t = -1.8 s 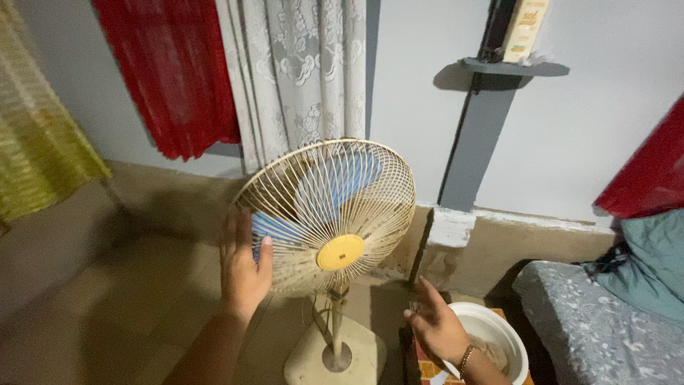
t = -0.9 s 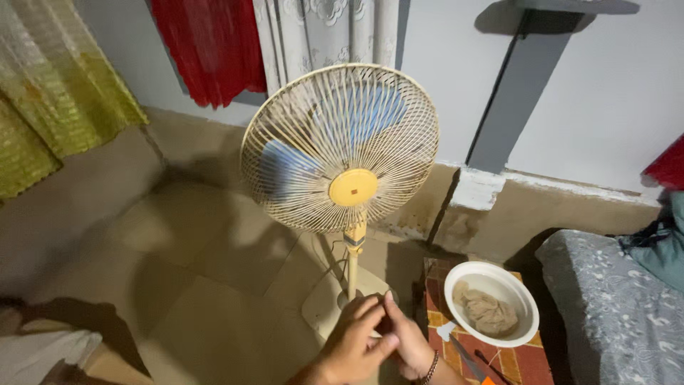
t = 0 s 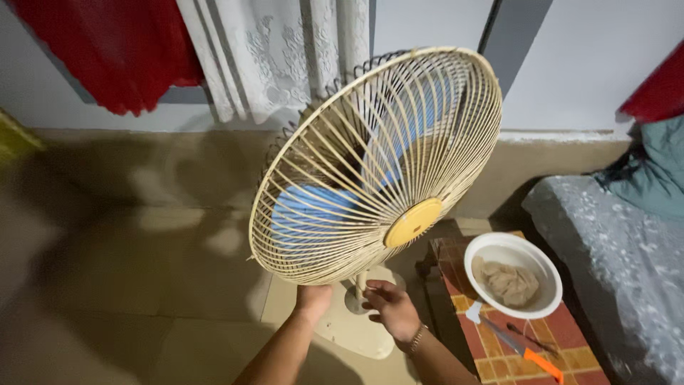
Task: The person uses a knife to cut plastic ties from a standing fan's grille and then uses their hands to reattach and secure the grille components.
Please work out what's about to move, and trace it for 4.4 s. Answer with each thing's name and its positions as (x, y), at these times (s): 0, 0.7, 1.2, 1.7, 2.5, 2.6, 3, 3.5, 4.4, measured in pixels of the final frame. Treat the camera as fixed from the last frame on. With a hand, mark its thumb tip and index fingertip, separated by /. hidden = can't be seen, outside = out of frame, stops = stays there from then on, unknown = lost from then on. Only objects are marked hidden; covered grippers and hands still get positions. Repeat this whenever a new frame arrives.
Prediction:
cream standing fan with blue blades: (379, 187) (375, 179) (373, 186) (378, 185) (364, 189) (369, 188) (361, 176) stops
beige tie string: hidden hidden hidden hidden (397, 280) (385, 298) (359, 281) (354, 269) (351, 277)
left hand: (327, 273)/(328, 259) (328, 266)/(331, 259) (320, 264)/(326, 254) (333, 271)/(331, 256) (365, 292)/(364, 284) (363, 291)/(361, 282) (352, 277)/(350, 273) (349, 266)/(347, 259) (349, 276)/(349, 273)
right hand: (368, 293)/(366, 287) (336, 283)/(338, 281) (339, 281)/(342, 274) (375, 301)/(371, 284) (422, 317)/(415, 302) (404, 311)/(395, 298) (367, 287)/(364, 282) (369, 281)/(366, 279) (353, 289)/(346, 274)

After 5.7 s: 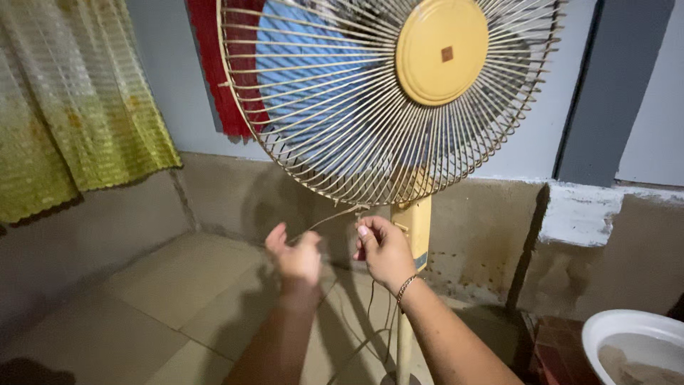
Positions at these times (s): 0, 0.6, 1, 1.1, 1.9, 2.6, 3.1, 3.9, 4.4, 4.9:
beige tie string: (344, 214) (356, 221) (363, 234) (359, 223) (358, 217) (355, 208) (358, 207) (353, 214) (353, 216) (353, 220)
left hand: (310, 234)/(285, 222) (349, 212)/(352, 219) (358, 227)/(359, 237) (357, 234)/(358, 247) (355, 210)/(362, 210) (343, 200)/(340, 199) (347, 200)/(348, 198) (349, 208)/(351, 213) stops
right hand: (361, 229)/(355, 231) (358, 230)/(353, 235) (373, 222)/(367, 215) (359, 218)/(348, 217) (360, 231)/(354, 232) (381, 203)/(375, 207) (382, 203)/(372, 206) (358, 218)/(353, 215) (356, 222)/(351, 218) (358, 227)/(353, 226)

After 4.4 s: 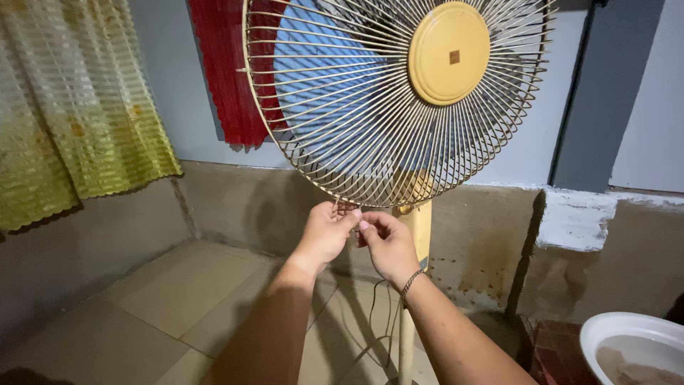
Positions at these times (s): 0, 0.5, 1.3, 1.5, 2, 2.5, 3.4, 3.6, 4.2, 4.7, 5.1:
cream standing fan with blue blades: (406, 109) (406, 109) (405, 113) (401, 115) (396, 123) (395, 121) (409, 110) (393, 157) stops
beige tie string: (359, 218) (359, 223) (367, 220) (364, 236) (363, 233) (368, 238) (377, 296) (406, 263) (416, 361) (414, 324) (398, 282)
left hand: (358, 211)/(357, 211) (356, 210)/(359, 214) (349, 209)/(351, 211) (360, 214)/(362, 217) (361, 216)/(365, 220) (371, 240)/(365, 232) (337, 203)/(333, 189) (377, 255)/(377, 236) (408, 366)/(411, 357) (396, 275)/(392, 275) (395, 276)/(394, 278)
right hand: (362, 224)/(357, 220) (365, 229)/(359, 229) (373, 223)/(364, 219) (362, 239)/(360, 241) (363, 244)/(363, 245) (369, 248)/(363, 246) (381, 288)/(379, 287) (418, 267)/(412, 267) (433, 354)/(427, 362) (440, 370)/(438, 361) (401, 289)/(401, 282)

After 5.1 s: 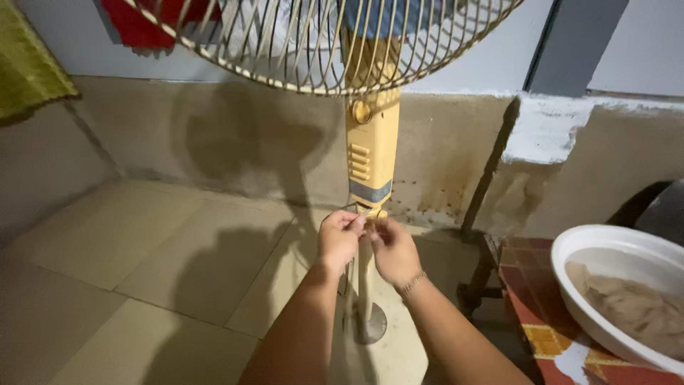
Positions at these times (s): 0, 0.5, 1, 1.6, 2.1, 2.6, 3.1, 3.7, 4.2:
beige tie string: (367, 225) (366, 227) (355, 222) (361, 249) (364, 230) (367, 213) (357, 220) (366, 224) (360, 218)
left hand: (362, 217)/(361, 219) (344, 205)/(349, 207) (354, 225)/(352, 214) (358, 245)/(360, 247) (335, 224)/(334, 224) (361, 225)/(359, 221) (356, 229)/(357, 223) (353, 217)/(357, 212) (356, 217)/(359, 220)
right hand: (371, 233)/(370, 224) (367, 230)/(366, 231) (358, 220)/(355, 221) (359, 229)/(357, 229) (366, 239)/(364, 243) (380, 208)/(379, 206) (366, 227)/(361, 218) (365, 231)/(364, 215) (371, 226)/(364, 218)

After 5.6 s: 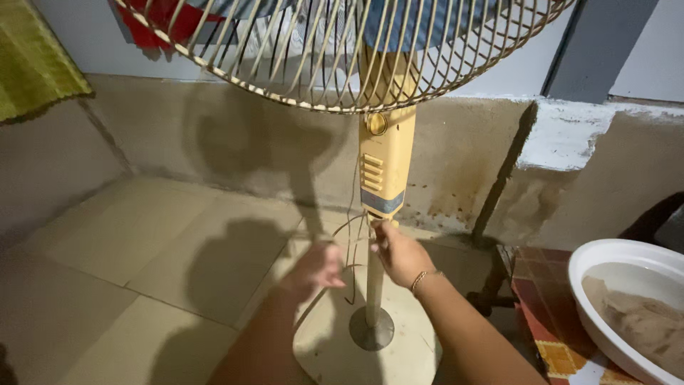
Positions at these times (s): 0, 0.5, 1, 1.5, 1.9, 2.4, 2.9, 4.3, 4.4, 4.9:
beige tie string: (369, 229) (377, 232) (401, 229) (459, 301) (413, 281) (456, 276) (415, 321) (433, 265) (447, 275) outside
left hand: (340, 268)/(337, 253) (377, 230)/(366, 231) (340, 219)/(334, 214) (367, 278)/(355, 256) (414, 322)/(407, 297) (356, 313)/(356, 302) (412, 334)/(419, 322) (420, 289)/(420, 281) (440, 303)/(439, 290) outside/(569, 360)
right hand: (374, 247)/(376, 227) (386, 262)/(389, 252) (405, 262)/(411, 255) (479, 289)/(474, 262) (413, 286)/(400, 293) (473, 262)/(468, 277) (465, 343)/(469, 307) (443, 281)/(434, 261) (459, 280)/(448, 263) outside

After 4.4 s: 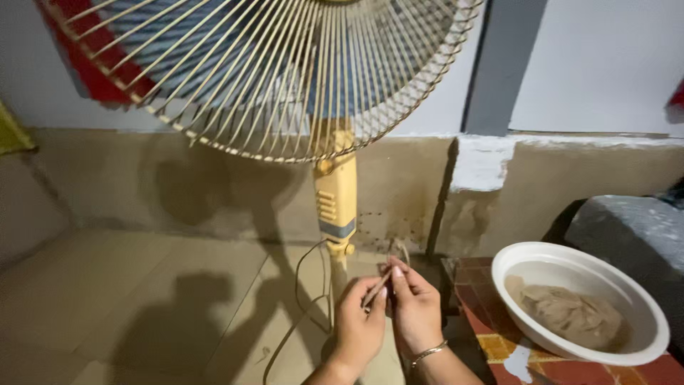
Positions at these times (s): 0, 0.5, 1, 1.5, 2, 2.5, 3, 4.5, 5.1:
cream standing fan with blue blades: (305, 83) (305, 83) (305, 83) (305, 83) (423, 22) outside (334, 68) stops
beige tie string: (389, 272) (638, 282) outside hidden hidden hidden (681, 308) hidden hidden
knife with orange handle: (539, 367) (539, 367) (539, 367) (539, 367) (539, 367) (539, 367) (539, 367) (600, 209) outside
left hand: (382, 293)/(381, 282) (485, 345)/(485, 325) (501, 355)/(500, 344) (379, 312)/(371, 294) outside outside (438, 192)/(427, 195) outside unknown
right hand: (397, 273)/(388, 261) (635, 296)/(617, 297) outside outside outside outside (542, 189)/(527, 182) (658, 234)/(643, 218) outside

